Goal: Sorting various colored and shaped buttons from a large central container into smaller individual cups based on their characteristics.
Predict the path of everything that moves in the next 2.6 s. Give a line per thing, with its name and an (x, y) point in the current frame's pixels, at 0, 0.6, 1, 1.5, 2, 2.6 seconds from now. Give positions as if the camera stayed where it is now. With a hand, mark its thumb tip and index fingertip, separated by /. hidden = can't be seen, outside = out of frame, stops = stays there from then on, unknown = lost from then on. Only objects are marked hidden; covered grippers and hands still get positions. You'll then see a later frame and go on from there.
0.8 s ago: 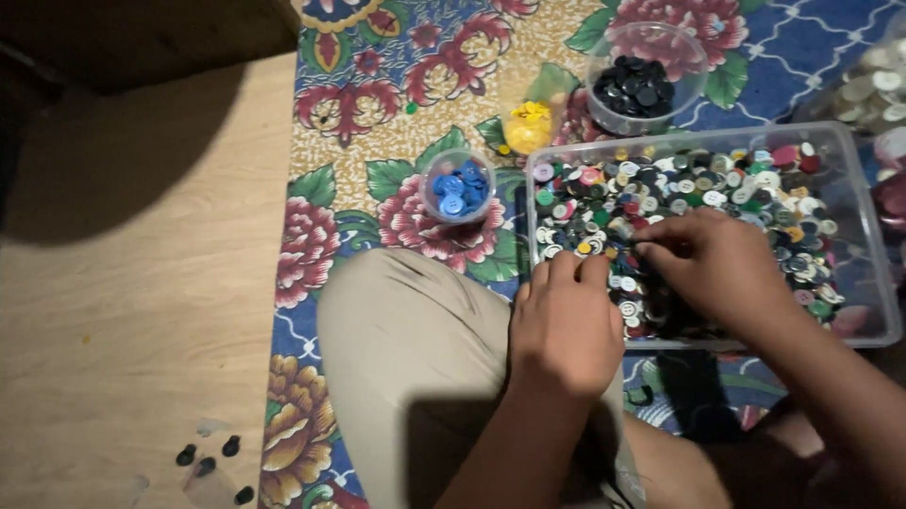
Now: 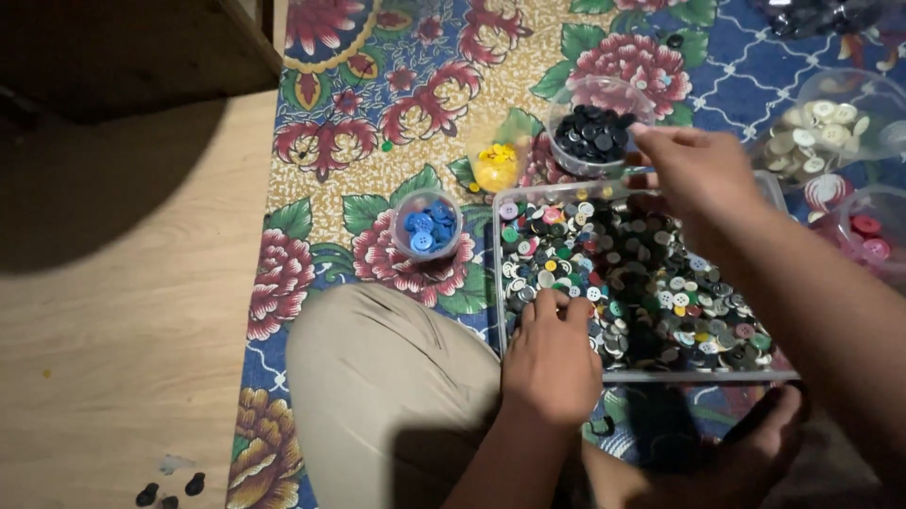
left hand: (580, 353)/(583, 313) (574, 349)/(576, 307) (614, 354)/(606, 355) (606, 356)/(606, 303) (609, 357)/(606, 302) (605, 360)/(610, 319)
right hand: (640, 131)/(631, 144) (603, 301)/(580, 284) (645, 362)/(626, 366) (671, 358)/(631, 307) (663, 365)/(629, 324) (658, 365)/(624, 334)

